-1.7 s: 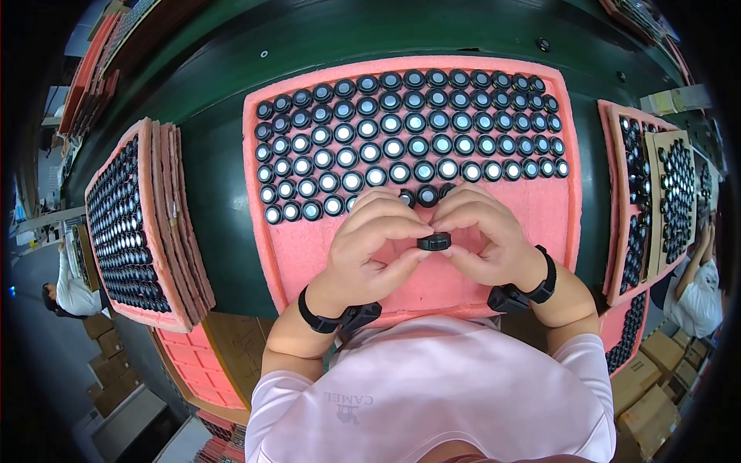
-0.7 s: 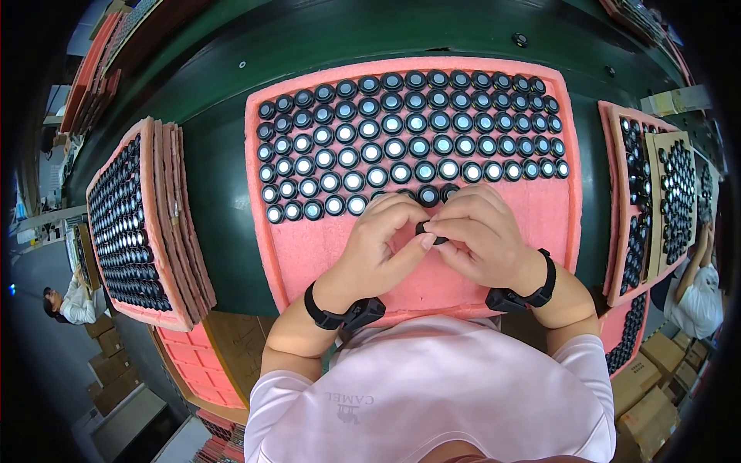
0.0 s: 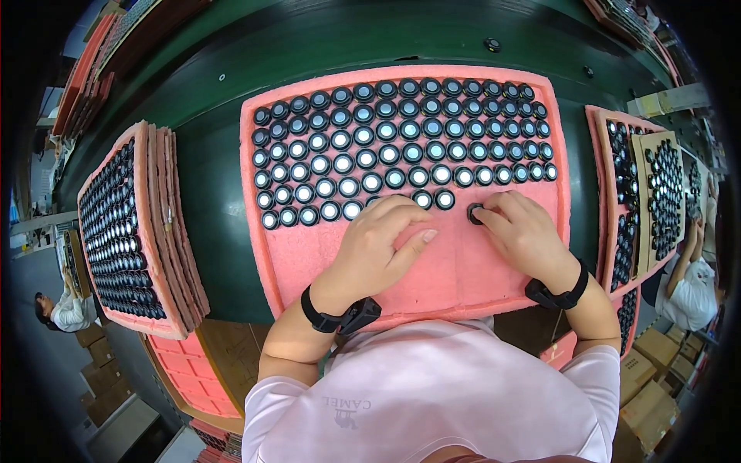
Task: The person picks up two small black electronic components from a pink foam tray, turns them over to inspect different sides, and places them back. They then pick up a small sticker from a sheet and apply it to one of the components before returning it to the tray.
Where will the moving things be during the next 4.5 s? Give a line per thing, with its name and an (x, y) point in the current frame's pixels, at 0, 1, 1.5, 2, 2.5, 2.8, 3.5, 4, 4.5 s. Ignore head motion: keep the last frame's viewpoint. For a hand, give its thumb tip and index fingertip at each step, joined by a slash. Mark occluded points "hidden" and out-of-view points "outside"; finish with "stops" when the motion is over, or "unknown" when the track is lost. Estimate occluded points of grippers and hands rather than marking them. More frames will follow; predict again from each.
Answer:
round black component: (492, 45) (466, 43) (451, 66) (446, 224) (441, 237) (438, 235) (438, 233) (431, 235) (496, 205)
left hand: (432, 235)/(426, 220) (428, 232)/(422, 219) (420, 225)/(415, 218) (400, 213)/(401, 209) (434, 251)/(430, 217) (431, 249)/(434, 214) (423, 243)/(424, 208) (429, 241)/(424, 207) (450, 225)/(458, 201)
right hand: (492, 224)/(482, 211) (468, 53)/(472, 36) (453, 81)/(447, 59) (443, 235)/(438, 210) (443, 240)/(435, 228) (447, 233)/(441, 206) (440, 240)/(438, 221) (439, 238)/(432, 226) (505, 219)/(501, 204)

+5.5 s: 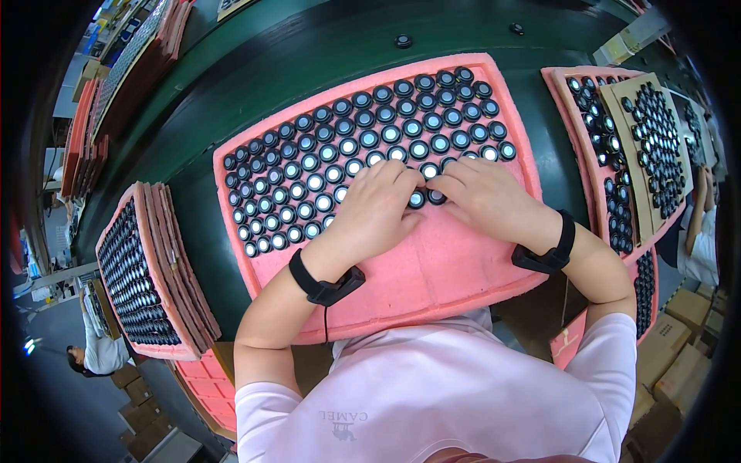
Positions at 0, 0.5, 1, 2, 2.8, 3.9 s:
round black component: (403, 42) (403, 42) (373, 45) (248, 264) (288, 237) (263, 235)
round black component: (516, 29) (516, 29) (495, 20) (333, 236) (359, 226) (449, 124)
left hand: (413, 210)/(418, 185) (386, 96)/(382, 80) (369, 52)/(375, 40) (338, 238)/(329, 214) (349, 246)/(345, 223) (340, 224)/(335, 195)
right hand: (452, 201)/(438, 185) (506, 51)/(508, 36) (488, 30)/(498, 21) (372, 240)/(358, 212) (387, 240)/(376, 216) (477, 124)/(473, 103)

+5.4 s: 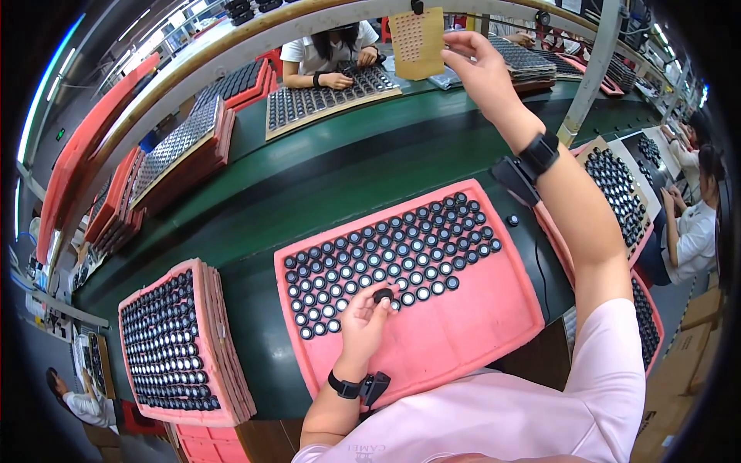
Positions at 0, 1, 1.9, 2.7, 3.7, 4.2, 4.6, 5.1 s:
round black component: (383, 296) (380, 299) (381, 303) (390, 306) (425, 60) hidden hidden hidden
small red sticker: hidden (418, 42) (401, 270) (392, 298) hidden hidden hidden hidden
left hand: (387, 301)/(386, 283) (385, 302)/(383, 283) (381, 311)/(371, 288) (399, 318)/(385, 293) (391, 309)/(385, 287) (390, 307)/(389, 292) (392, 306)/(391, 293) (394, 307)/(395, 296)
right hand: (441, 53)/(442, 40) (421, 48)/(423, 42) (406, 271)/(405, 266) (398, 300)/(396, 297) (431, 60)/(427, 50) outside outside outside

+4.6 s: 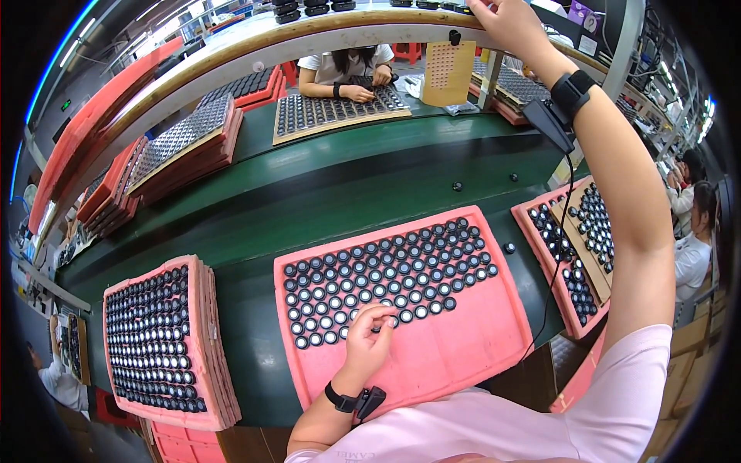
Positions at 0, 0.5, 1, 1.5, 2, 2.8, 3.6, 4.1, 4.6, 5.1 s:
round black component: (457, 186) (457, 186) (457, 186) (432, 191) hidden hidden (368, 328) (391, 336) (395, 332) (399, 333)
round black component: (514, 177) (514, 177) (514, 177) (514, 177) (460, 176) hidden (455, 293) (421, 311) (417, 314) (418, 318)
left hand: (391, 321)/(392, 308) (393, 322)/(395, 312) (391, 323)/(393, 315) (389, 320)/(391, 312) (386, 321)/(387, 314) (381, 319)/(382, 310) (378, 328)/(376, 318) (397, 334)/(394, 317) (398, 339)/(395, 318) (397, 342)/(390, 312)
right hand: outside/(483, 6) (432, 6)/(439, 6) (402, 16)/outside (433, 193)/(426, 189) (468, 181)/(462, 175) (401, 321)/(391, 307) (405, 324)/(401, 310) (418, 330)/(415, 314) (420, 332)/(418, 311) (420, 334)/(422, 310)

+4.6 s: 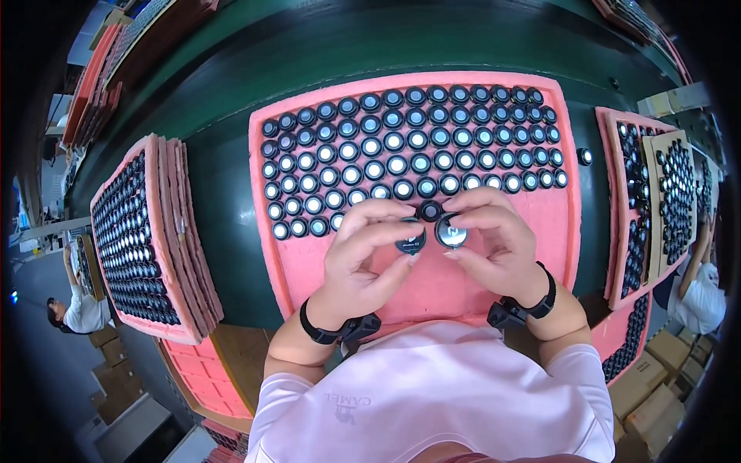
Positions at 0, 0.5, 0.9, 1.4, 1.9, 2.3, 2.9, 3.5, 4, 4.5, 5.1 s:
round black component: (410, 237) (415, 241) (416, 241) (416, 244) (415, 247) (415, 245) (416, 249) (417, 243) (457, 230) (515, 223) (516, 207)
round black component: (450, 231) (449, 237) (449, 235) (449, 238) (450, 240) (450, 242) (447, 245) (452, 243) (535, 206) (534, 214) (532, 202)
left hand: (413, 257)/(414, 226) (410, 259)/(406, 218) (412, 258)/(412, 229) (417, 256)/(411, 217) (415, 258)/(419, 230) (419, 257)/(418, 232) (419, 257)/(420, 240) (422, 255)/(417, 223) (450, 239)/(459, 218) (503, 230)/(514, 220) (500, 225)/(511, 209)
right hand: (448, 253)/(452, 223) (445, 255)/(458, 225) (448, 256)/(457, 229) (448, 251)/(462, 223) (446, 246)/(454, 232) (445, 256)/(450, 231) (444, 256)/(448, 238) (446, 256)/(445, 229) (533, 217)/(533, 193) (544, 227)/(539, 217) (545, 184)/(546, 172)

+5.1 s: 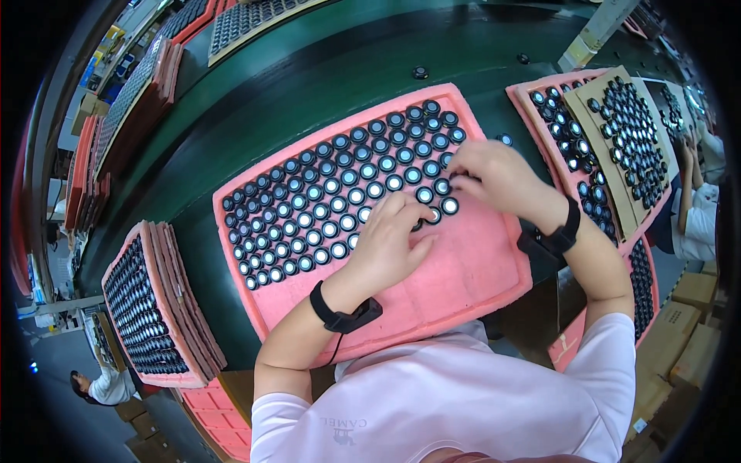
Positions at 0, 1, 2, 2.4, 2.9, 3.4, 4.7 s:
round black component: (419, 73) hidden (317, 255) (302, 263) (306, 260) (297, 261) (298, 258)
round black component: (522, 58) (486, 41) (412, 153) (342, 262) (371, 252) (368, 258) (370, 253)
left hand: (424, 235)/(428, 219) (341, 257)/(337, 244) (364, 254)/(351, 229) (355, 267)/(338, 240) (351, 272)/(344, 248) (351, 276)/(342, 251) (350, 273)/(335, 247)
right hand: (461, 184)/(457, 173) (485, 51)/(487, 44) (366, 254)/(342, 238) (366, 275)/(352, 249) (374, 265)/(368, 242) (373, 269)/(359, 249) (375, 266)/(370, 239)

